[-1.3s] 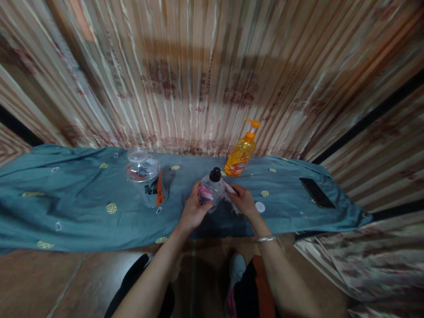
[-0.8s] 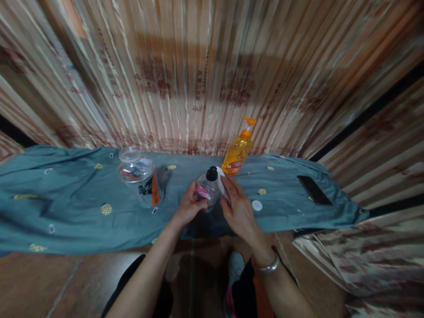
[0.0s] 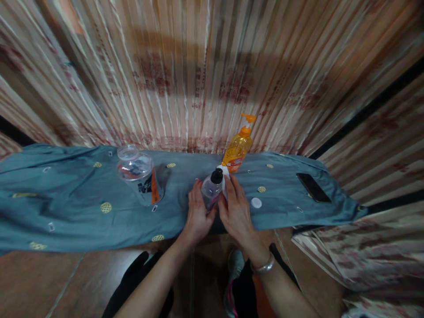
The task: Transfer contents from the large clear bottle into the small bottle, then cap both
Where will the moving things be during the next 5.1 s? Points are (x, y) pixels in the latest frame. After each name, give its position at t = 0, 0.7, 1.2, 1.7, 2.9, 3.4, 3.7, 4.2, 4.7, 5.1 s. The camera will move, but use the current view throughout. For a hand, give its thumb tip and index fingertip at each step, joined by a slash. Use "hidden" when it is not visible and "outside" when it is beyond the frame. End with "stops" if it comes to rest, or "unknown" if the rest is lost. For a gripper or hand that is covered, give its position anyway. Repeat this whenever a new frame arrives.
small clear bottle with pink label and black pump: (212, 189) (215, 190) (213, 188) (213, 191) (215, 189) (215, 186) (215, 187) (209, 190) (196, 187) (191, 182)
white wipe cloth: (225, 181) (226, 188) (224, 185) (228, 184) (227, 186) (227, 184) (229, 185) (223, 192) (218, 205) (213, 211)
left hand: (214, 204)/(203, 181) (217, 207)/(211, 180) (220, 200)/(207, 177) (214, 205)/(207, 181) (211, 203)/(205, 183) (219, 200)/(209, 181) (221, 203)/(208, 177) (211, 203)/(205, 185) (205, 198)/(197, 192) (201, 191)/(191, 186)
right hand: (223, 195)/(223, 175) (222, 205)/(225, 183) (222, 203)/(221, 183) (226, 202)/(225, 181) (226, 197)/(225, 178) (228, 201)/(223, 181) (230, 200)/(224, 181) (224, 200)/(218, 183) (218, 204)/(209, 197) (214, 208)/(206, 204)

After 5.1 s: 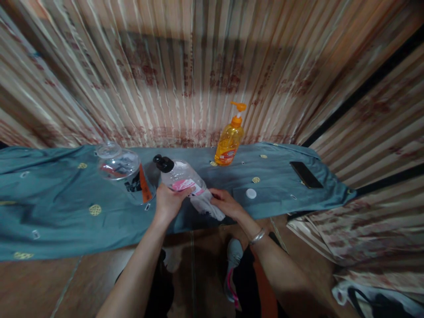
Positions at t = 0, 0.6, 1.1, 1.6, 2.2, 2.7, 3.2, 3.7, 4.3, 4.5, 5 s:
small clear bottle with pink label and black pump: (182, 178) (202, 166) (228, 159) (232, 159) (232, 159) (230, 166) stops
white bottle cap: (251, 193) (251, 193) (251, 193) (251, 193) hidden hidden (248, 192) (240, 188) (112, 148) (114, 159) (127, 166)
large clear bottle with orange and black label: (125, 174) (125, 174) (125, 174) (125, 174) (125, 174) (125, 174) (125, 174) (125, 174) (144, 170) (151, 173) (158, 176)
left hand: (194, 186)/(184, 182) (209, 177)/(198, 166) (229, 171)/(222, 156) (230, 170)/(225, 158) (227, 176)/(222, 158) (215, 190)/(206, 171) (185, 206)/(171, 186) (146, 187)/(87, 175) (159, 181)/(129, 162) (163, 184)/(138, 162) (167, 187)/(144, 164)
right hand: (209, 203)/(201, 199) (206, 191)/(212, 169) (223, 176)/(229, 164) (228, 174)/(231, 166) (227, 175)/(232, 164) (240, 180)/(245, 170) (246, 195)/(247, 184) (236, 187)/(238, 188) (144, 153)/(125, 146) (152, 160)/(137, 158) (159, 166)/(152, 162)

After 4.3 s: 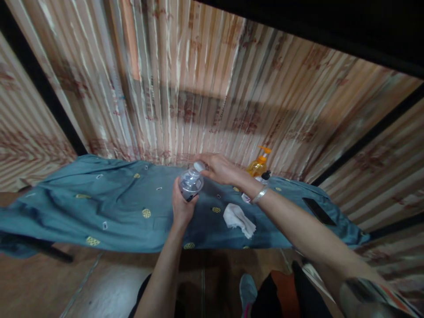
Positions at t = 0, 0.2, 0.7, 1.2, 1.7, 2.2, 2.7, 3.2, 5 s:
white wipe cloth: (238, 220) (238, 220) (238, 220) (238, 220) (238, 220) (238, 220) (238, 220) (227, 213) (214, 199)
white bottle cap: (199, 166) (200, 173) (207, 178) (207, 181) (208, 181) (205, 179) (198, 176) (183, 170) (199, 174)
large clear bottle with orange and black label: (191, 184) (195, 188) (201, 191) (201, 192) (202, 192) (200, 192) (193, 191) (184, 190) (195, 198)
left hand: (196, 195)/(178, 176) (200, 198)/(185, 177) (203, 202)/(190, 179) (203, 203)/(191, 181) (203, 203)/(192, 181) (203, 202)/(190, 181) (200, 201)/(183, 179) (194, 196)/(171, 178) (200, 207)/(187, 187)
right hand: (202, 171)/(191, 165) (207, 177)/(197, 174) (211, 182)/(205, 179) (210, 188)/(204, 176) (208, 186)/(210, 180) (205, 184)/(208, 181) (193, 180)/(201, 176) (226, 220)/(227, 201) (211, 196)/(209, 196)

